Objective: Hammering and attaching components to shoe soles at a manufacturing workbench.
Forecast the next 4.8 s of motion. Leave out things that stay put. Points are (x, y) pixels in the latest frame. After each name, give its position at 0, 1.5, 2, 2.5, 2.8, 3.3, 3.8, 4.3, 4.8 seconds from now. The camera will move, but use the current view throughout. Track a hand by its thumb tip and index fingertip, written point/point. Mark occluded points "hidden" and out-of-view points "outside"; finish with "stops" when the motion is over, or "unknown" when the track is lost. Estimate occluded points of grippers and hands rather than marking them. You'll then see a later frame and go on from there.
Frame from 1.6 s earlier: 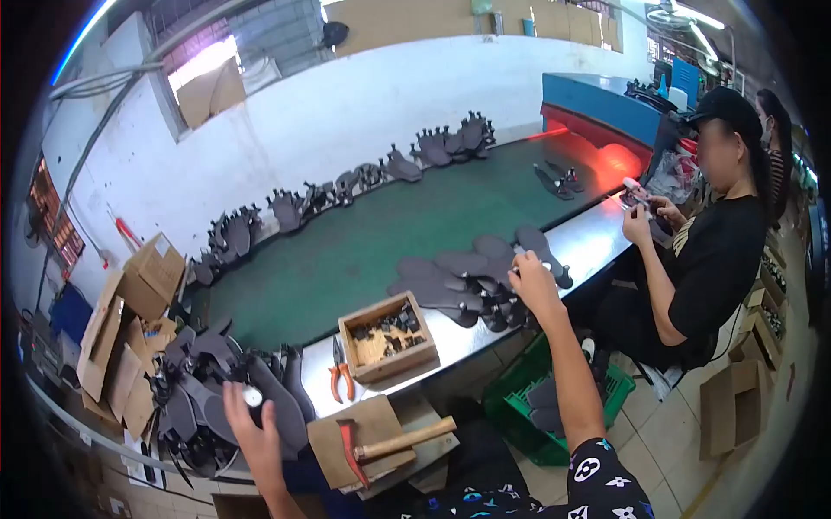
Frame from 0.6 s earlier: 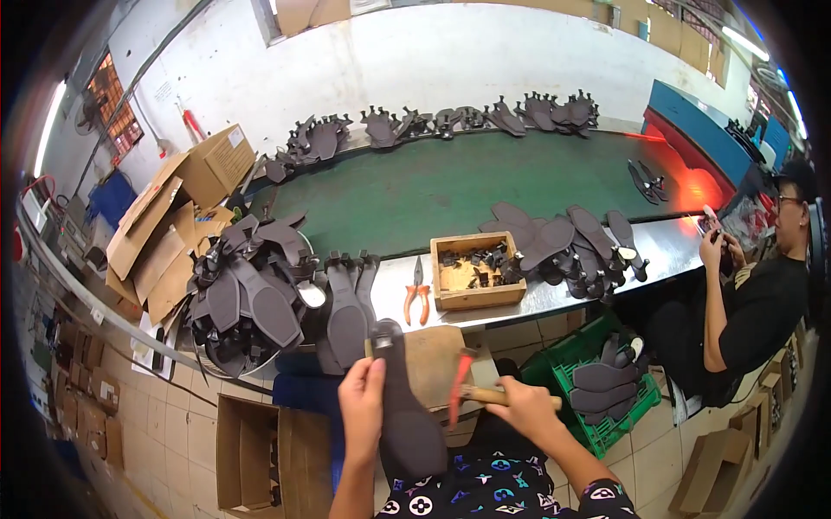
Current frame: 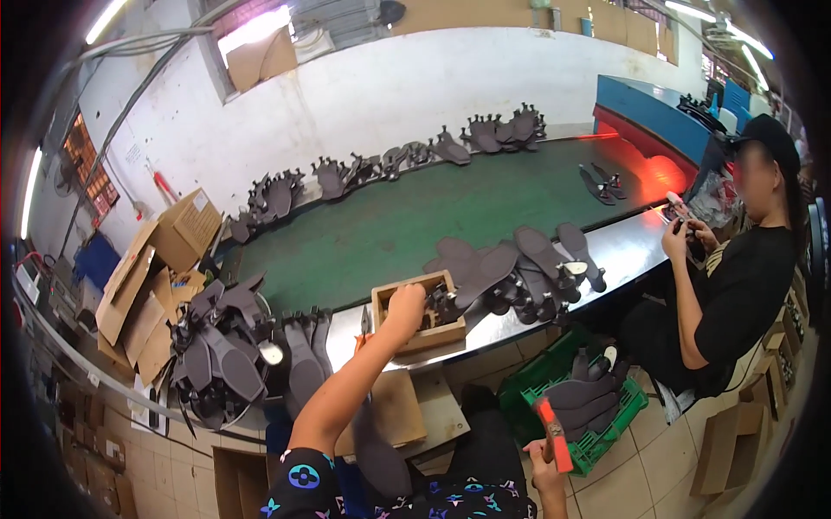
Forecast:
red-headed hammer with wooden handle: (552, 439) (401, 358) (375, 385) (381, 372) (381, 404) (451, 400) (382, 399) (385, 430) (385, 430)
dark gray heeled shoe sole: (378, 448) (390, 445) (410, 448) (410, 450) (408, 450) (411, 440) (411, 500) outside outside
small black heel tip: hidden (389, 379) (390, 385) (391, 389) (392, 402) (395, 428) (399, 460) (415, 504) outside
left hand: (422, 303)/(420, 297) (374, 392)/(368, 382) (376, 400)/(371, 387) (377, 401)/(374, 389) (378, 401)/(379, 390) (387, 411)/(344, 369) (385, 480)/(385, 472) outside outside
right hand: (533, 442)/(530, 447) (379, 389)/(378, 376) (376, 398)/(369, 385) (374, 404)/(374, 387) (388, 428)/(384, 399) (396, 435)/(398, 418) (395, 416)/(378, 391) (409, 507)/(397, 495) outside

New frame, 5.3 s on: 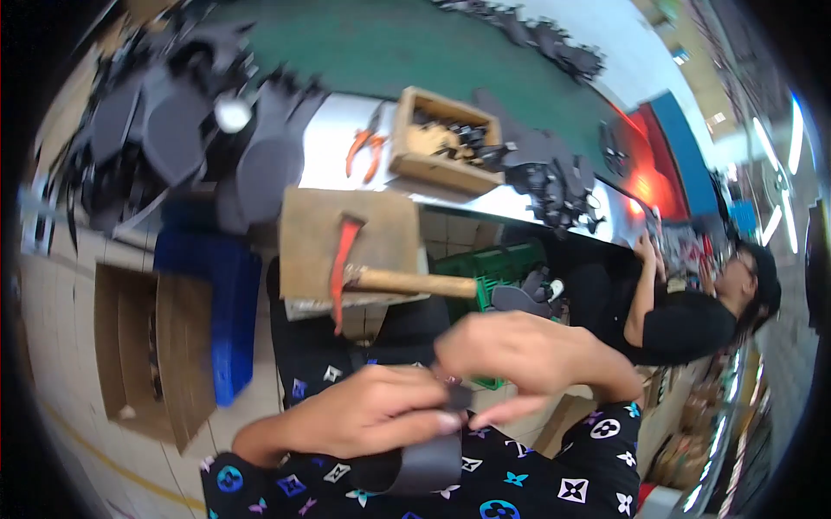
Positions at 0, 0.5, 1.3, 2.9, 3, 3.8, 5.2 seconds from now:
red-headed hammer with wooden handle: (379, 279) (379, 279) (379, 279) (379, 279) (379, 279) (379, 279) (568, 281)
dark gray heeled shoe sole: (418, 454) (533, 336) (463, 363) (287, 125) stops
dark gray heeled shoe sole: (530, 147) (530, 147) (530, 147) (530, 147) (530, 147) (308, 254) (414, 318)
small black heel tip: (457, 396) (451, 361) (441, 314) (313, 58) stops
left hand: (447, 425)/(441, 418) (512, 342)/(517, 264) (516, 303)/(531, 236) (257, 122)/(238, 93) (270, 119)/(252, 87) (285, 185)/(237, 109) (492, 201)/(484, 205)
right hand: (471, 419)/(444, 374) (552, 313)/(553, 310) (513, 372)/(520, 355) (571, 181)/(577, 163) (554, 178)/(563, 154) (379, 281)/(399, 219) (531, 291)/(528, 266)

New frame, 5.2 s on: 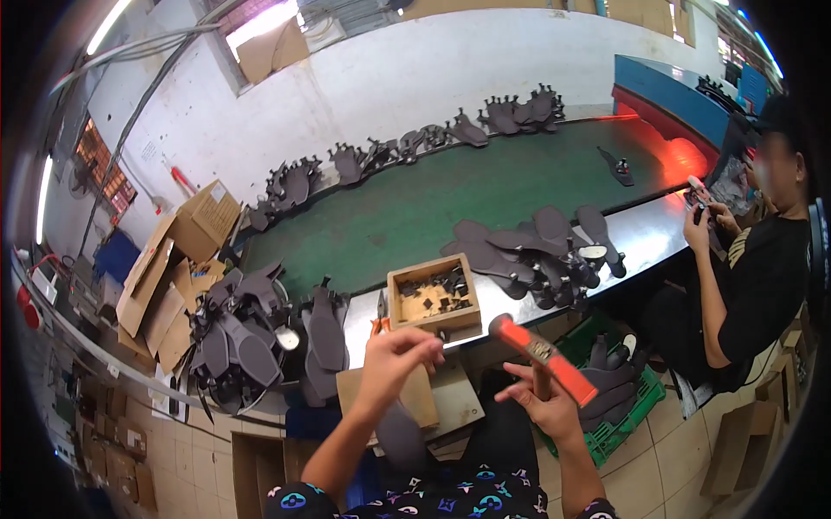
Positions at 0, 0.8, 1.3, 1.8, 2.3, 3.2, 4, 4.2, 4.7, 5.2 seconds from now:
red-headed hammer with wooden handle: (541, 366) (393, 331) (367, 361) (368, 367) (382, 375) (390, 384) (403, 414) stops
dark gray heeled shoe sole: (400, 435) (404, 421) (419, 433) (425, 433) (420, 432) (413, 480) (413, 504) (431, 492) (345, 366) (341, 321)
small black heel tip: (440, 337) (414, 348) (412, 355) (411, 361) (409, 366) (420, 444) (423, 466) (441, 446) hidden hidden
left hand: (435, 341)/(438, 344) (390, 363)/(381, 348) (392, 381)/(386, 365) (392, 382)/(389, 367) (393, 382)/(389, 364) (403, 457)/(406, 450) (420, 487)/(440, 479) (432, 461)/(453, 453) (339, 351)/(335, 331) (350, 340)/(336, 324)
right hand: (512, 389)/(509, 367) (401, 365)/(404, 351) (393, 375)/(386, 362) (396, 380)/(396, 370) (408, 416)/(403, 387) (421, 405)/(402, 374) (411, 456)/(404, 471) (430, 429)/(421, 449) (574, 319)/(558, 316) (554, 230)/(560, 226)

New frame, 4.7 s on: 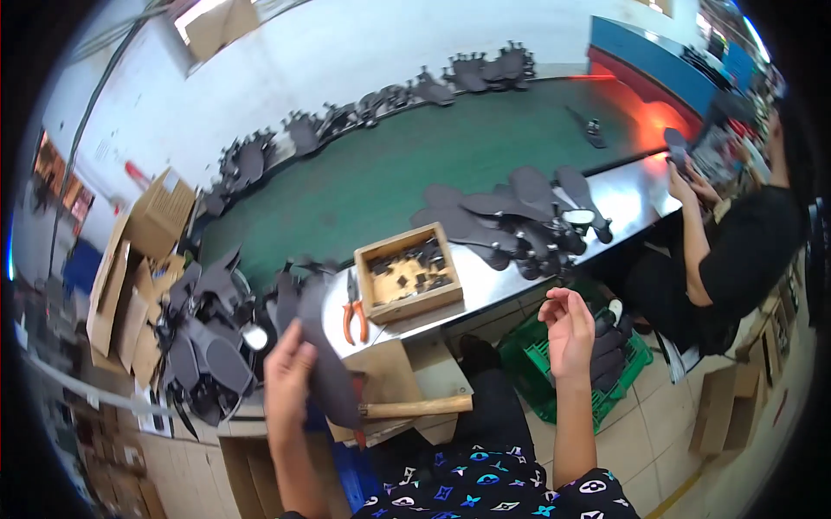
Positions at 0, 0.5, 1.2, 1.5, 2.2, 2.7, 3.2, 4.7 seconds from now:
red-headed hammer with wooden handle: (393, 409) (393, 409) (424, 399) (566, 400) (543, 356) (465, 382) (403, 318) (362, 361)
dark gray heeled shoe sole: (325, 361) (314, 308) stops
dark gray heeled shoe sole: hidden (551, 193) (328, 433) (373, 420) (377, 425) (377, 425) (378, 414) (411, 424)
small black heel tip: hidden hidden hidden hidden (415, 281) (383, 419) (382, 362) hidden
left hand: (316, 347)/(308, 322) (327, 332)/(309, 315) (288, 393)/(297, 381) (361, 355)/(354, 341) (413, 287)/(409, 269) (374, 420)/(357, 389) (362, 365)/(335, 341) (371, 376)/(367, 363)
right hand: (572, 296)/(554, 292) (544, 196)/(551, 191) (432, 417)/(453, 380) (542, 409)/(551, 418) (517, 365)/(510, 361) (399, 427)/(397, 405) (390, 371)/(389, 356) (383, 368)/(367, 358)

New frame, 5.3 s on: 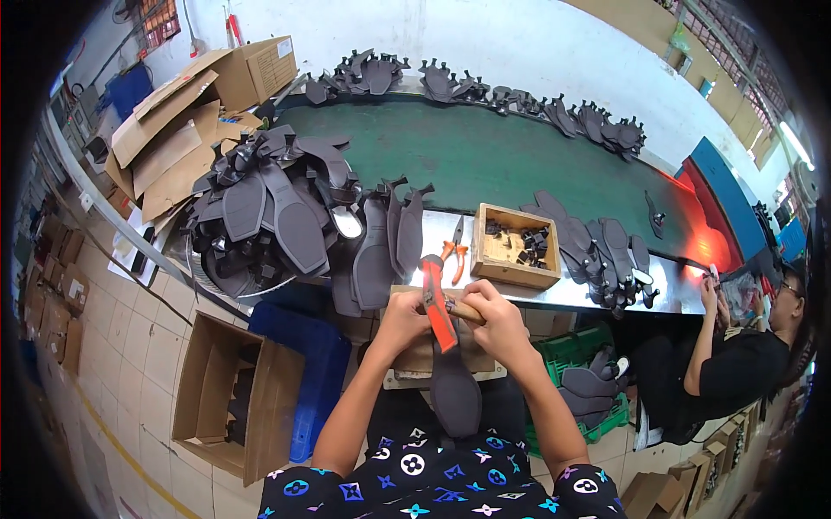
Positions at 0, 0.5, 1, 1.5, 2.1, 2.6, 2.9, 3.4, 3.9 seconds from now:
red-headed hammer with wooden handle: (447, 306) (487, 292) (476, 312) (520, 319) (483, 305) (472, 280) (466, 285) (449, 313) (446, 314)
small black heel tip: hidden (450, 308) (450, 312) (450, 317) (452, 336) (450, 309) (449, 309) hidden hidden
left hand: (447, 316)/(444, 302) (447, 317)/(451, 302) (447, 318)/(453, 304) (454, 324)/(452, 323) (459, 355)/(449, 354) (450, 322)/(445, 304) (449, 323)/(444, 308) (449, 324)/(449, 308) (448, 323)/(453, 302)
right hand: (469, 318)/(463, 303) (477, 329)/(483, 306) (482, 356)/(490, 313) (488, 343)/(488, 324) (464, 340)/(462, 325) (461, 306)/(462, 299) (461, 314)/(461, 299) (463, 328)/(463, 314) (465, 332)/(463, 317)

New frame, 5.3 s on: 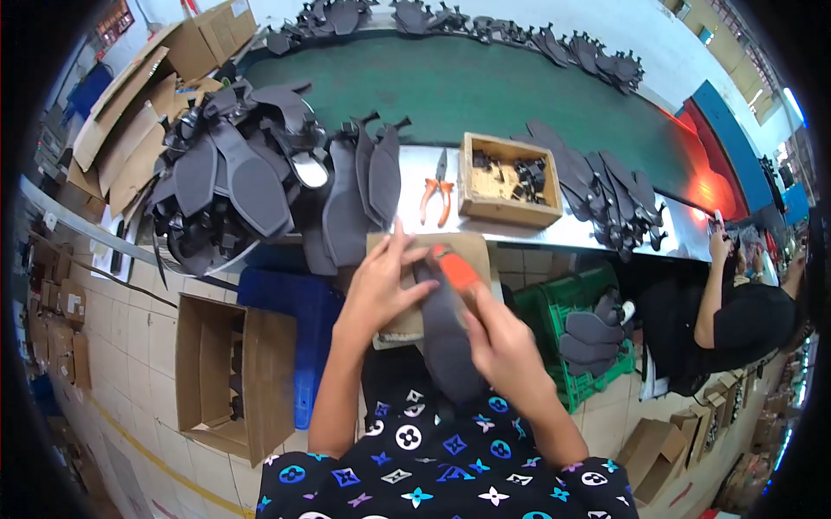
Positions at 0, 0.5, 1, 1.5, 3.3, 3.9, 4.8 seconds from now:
red-headed hammer with wooden handle: (461, 282) (520, 270) (445, 305) (445, 305) (445, 305) (445, 305) (614, 314)
dark gray heeled shoe sole: (448, 344) (450, 332) (475, 449) (486, 451) (395, 171) stops
dark gray heeled shoe sole: hidden hidden hidden hidden (665, 215) (408, 305) (434, 327)
small black heel tip: hidden (431, 262) (489, 392) (502, 392) hidden hidden hidden
left hand: (432, 286)/(398, 213) (431, 286)/(429, 263) (485, 416)/(481, 420) (505, 414)/(517, 438) (395, 205)/(396, 159) (419, 274)/(383, 226) (516, 173)/(511, 172)
right hand: (485, 329)/(491, 285) (506, 309)/(509, 283) (482, 360)/(456, 345) (535, 372)/(489, 395) (649, 198)/(652, 199) (449, 337)/(466, 282) (581, 316)/(578, 301)

